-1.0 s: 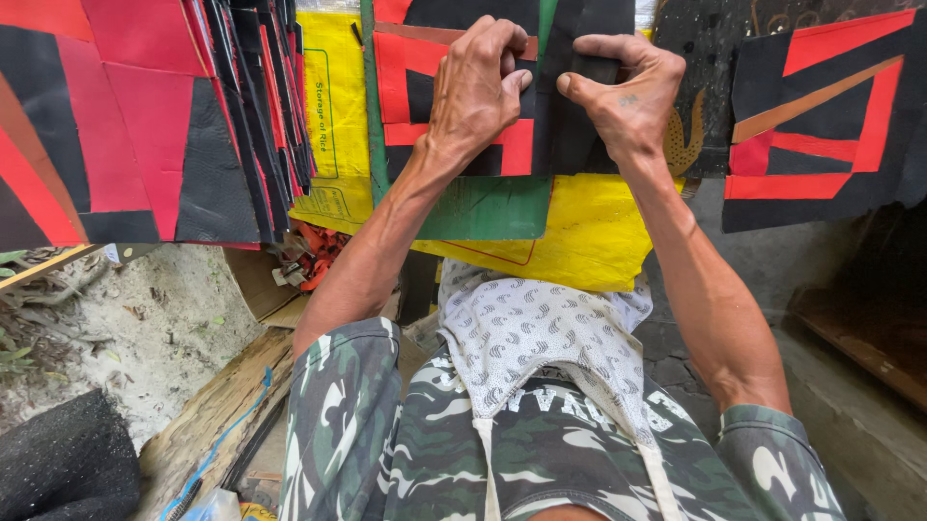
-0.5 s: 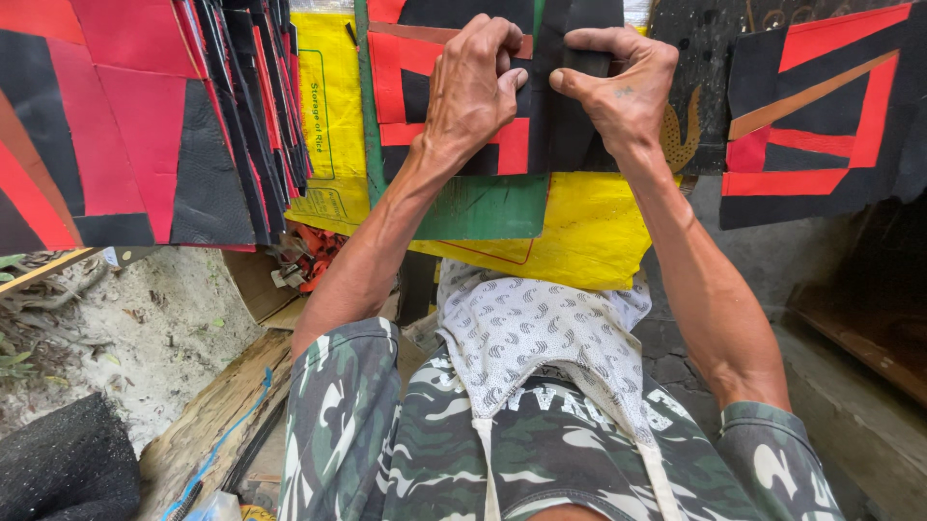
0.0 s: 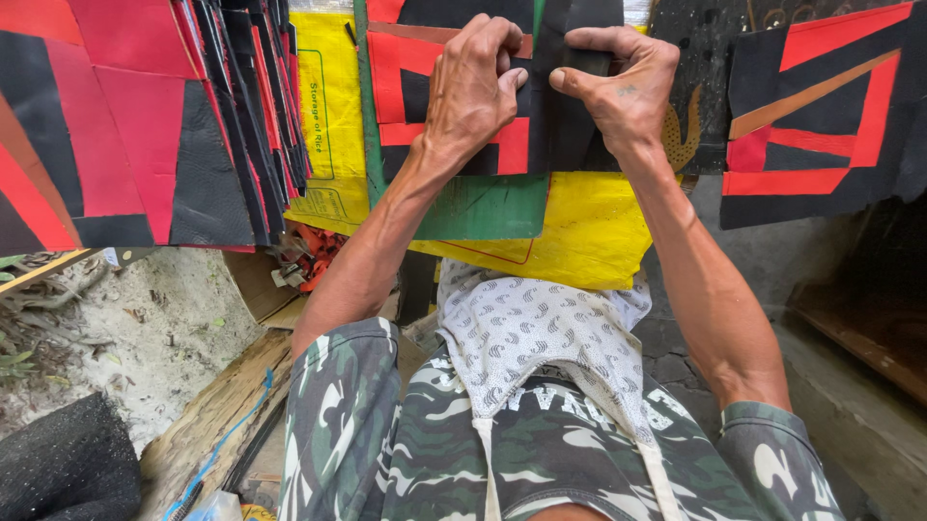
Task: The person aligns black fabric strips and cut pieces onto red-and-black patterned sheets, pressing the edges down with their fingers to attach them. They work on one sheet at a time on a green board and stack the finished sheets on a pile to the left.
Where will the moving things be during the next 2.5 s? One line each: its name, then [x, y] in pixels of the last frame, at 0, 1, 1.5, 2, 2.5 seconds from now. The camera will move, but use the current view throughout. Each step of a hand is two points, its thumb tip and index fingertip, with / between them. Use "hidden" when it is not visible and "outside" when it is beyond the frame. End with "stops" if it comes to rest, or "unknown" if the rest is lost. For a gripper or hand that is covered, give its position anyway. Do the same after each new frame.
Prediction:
left hand: [515, 72]/[514, 45] [522, 64]/[515, 46] [525, 59]/[515, 41] [515, 53]/[520, 44] [518, 48]/[516, 41]
right hand: [555, 77]/[575, 39] [559, 69]/[573, 32] [552, 71]/[570, 30] [550, 73]/[575, 32] [558, 58]/[570, 15]

